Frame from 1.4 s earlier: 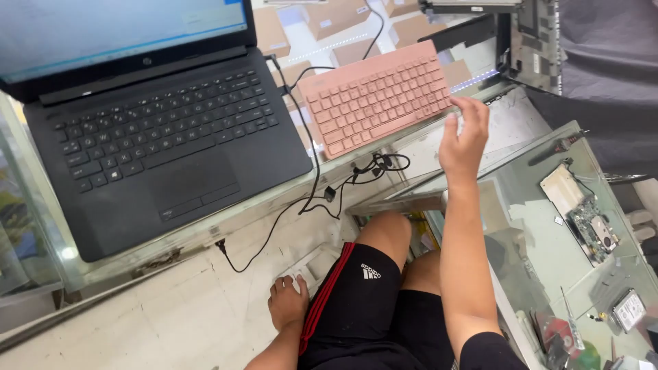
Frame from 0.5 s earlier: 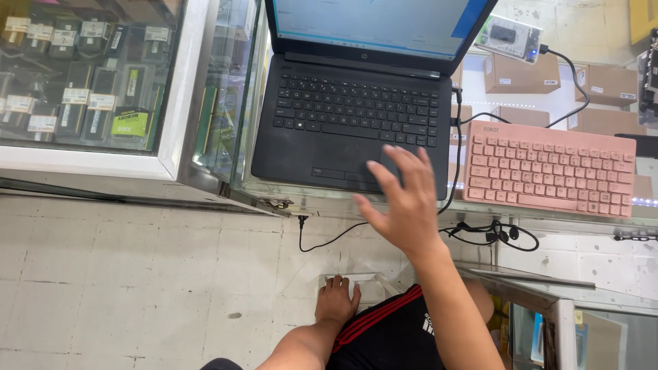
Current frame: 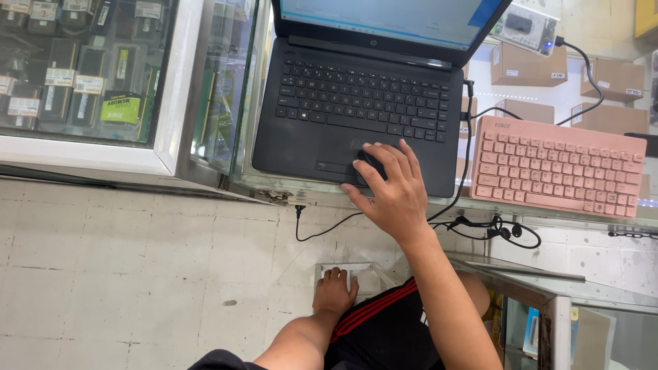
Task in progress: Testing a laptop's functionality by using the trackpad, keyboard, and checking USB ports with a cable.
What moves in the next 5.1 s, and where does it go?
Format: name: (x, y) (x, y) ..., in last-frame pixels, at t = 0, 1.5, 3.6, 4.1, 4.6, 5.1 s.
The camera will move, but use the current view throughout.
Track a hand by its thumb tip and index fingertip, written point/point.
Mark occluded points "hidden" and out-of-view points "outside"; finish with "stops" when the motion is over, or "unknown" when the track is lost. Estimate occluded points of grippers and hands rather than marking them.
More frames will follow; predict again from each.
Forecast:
right hand: (343, 181)/(356, 165) (341, 183)/(359, 155) (351, 166)/(365, 146) (345, 170)/(364, 144) (342, 177)/(360, 147) (342, 182)/(356, 150)

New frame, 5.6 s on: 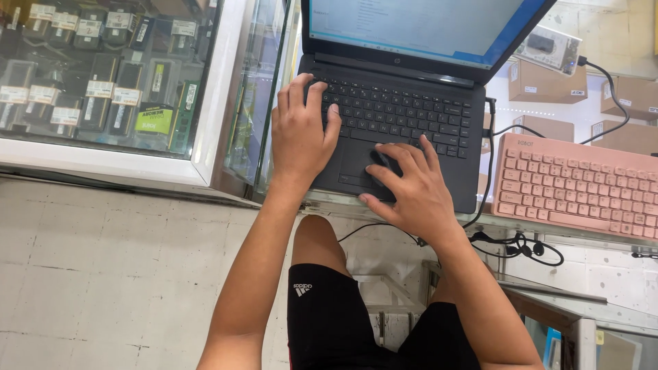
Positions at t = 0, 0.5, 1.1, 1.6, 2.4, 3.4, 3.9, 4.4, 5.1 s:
left hand: (332, 107)/(324, 88) (332, 107)/(324, 90) (331, 107)/(325, 90) (331, 108)/(325, 92) (332, 108)/(324, 92) (330, 106)/(326, 92) (332, 106)/(324, 91) (332, 107)/(327, 91) (349, 123)/(342, 94)
right hand: (363, 195)/(368, 172) (361, 193)/(373, 170) (361, 194)/(372, 172) (362, 195)/(373, 169) (362, 195)/(368, 169) (652, 227)/(650, 214) (627, 234)/(625, 223) (376, 182)/(388, 157) (392, 167)/(412, 140)

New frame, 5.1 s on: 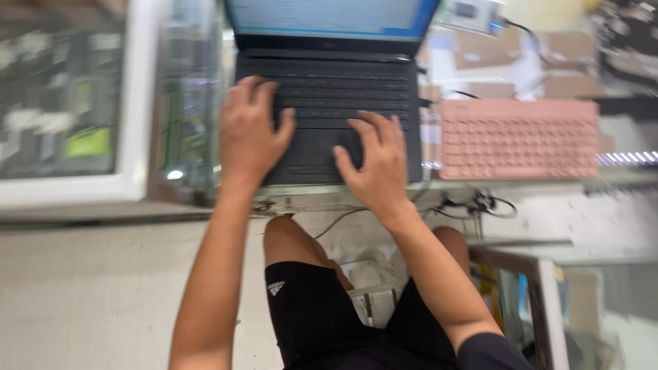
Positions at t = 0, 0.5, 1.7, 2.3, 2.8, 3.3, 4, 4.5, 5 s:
right hand: (336, 150)/(349, 121) (610, 178)/(608, 164) (313, 183)/(322, 159) (319, 185)/(311, 173) (319, 185)/(322, 158) (316, 184)/(331, 150) stops

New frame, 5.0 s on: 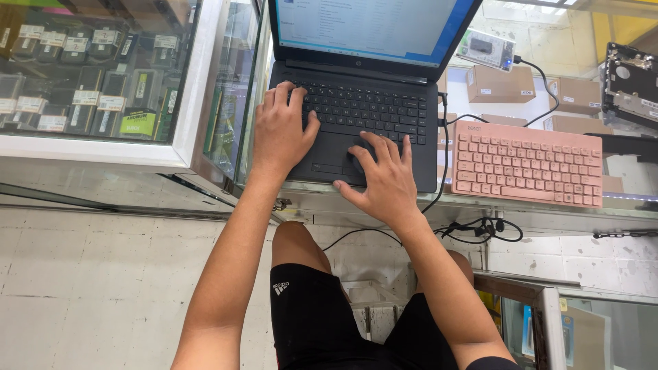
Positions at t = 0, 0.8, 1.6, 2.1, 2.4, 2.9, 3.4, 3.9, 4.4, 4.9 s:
right hand: (338, 182)/(350, 152) (337, 184)/(353, 151) (338, 182)/(349, 157) (339, 182)/(345, 163) (339, 182)/(344, 162) (339, 183)/(344, 159) (339, 182)/(343, 158) (339, 184)/(343, 160) (341, 184)/(334, 174) (339, 185)/(337, 167)

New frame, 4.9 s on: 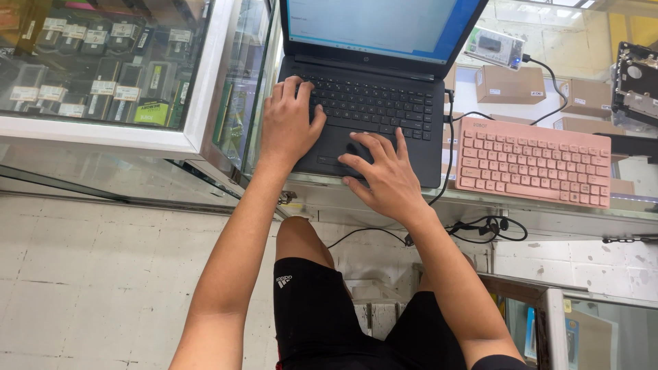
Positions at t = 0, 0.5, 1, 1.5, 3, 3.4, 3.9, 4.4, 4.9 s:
left hand: (317, 107)/(311, 89) (317, 106)/(311, 89) (317, 106)/(311, 89) (318, 107)/(312, 90) (324, 150)/(326, 134) (323, 175)/(326, 167) (326, 171)/(325, 167) stops
right hand: (344, 178)/(341, 160) (344, 177)/(351, 153) stops

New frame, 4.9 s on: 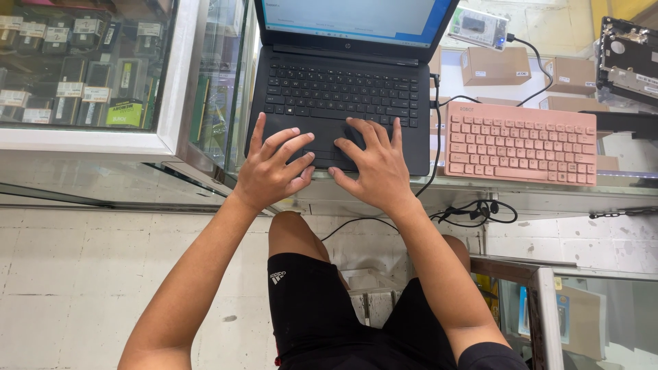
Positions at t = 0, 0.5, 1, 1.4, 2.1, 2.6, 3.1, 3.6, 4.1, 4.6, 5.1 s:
black USB cable: (442, 104) (442, 104) (442, 104) (442, 104) (442, 104) (446, 103) (445, 102) (448, 102) (448, 103) (449, 102) (456, 103)
left hand: (313, 164)/(314, 159) (310, 167)/(313, 136) (307, 156)/(300, 125) (295, 138)/(283, 113) (284, 135)/(273, 117) (284, 137)/(275, 119) stops
right hand: (333, 171)/(336, 145) (333, 172)/(340, 142) (352, 221)/(362, 198) (403, 276)/(413, 262) (523, 183)/(521, 185) (468, 90)/(456, 103) (464, 94)/(442, 104) (457, 97)/(442, 106) (471, 95)/(450, 103) (464, 94)/(450, 99) (443, 129)/(463, 95)

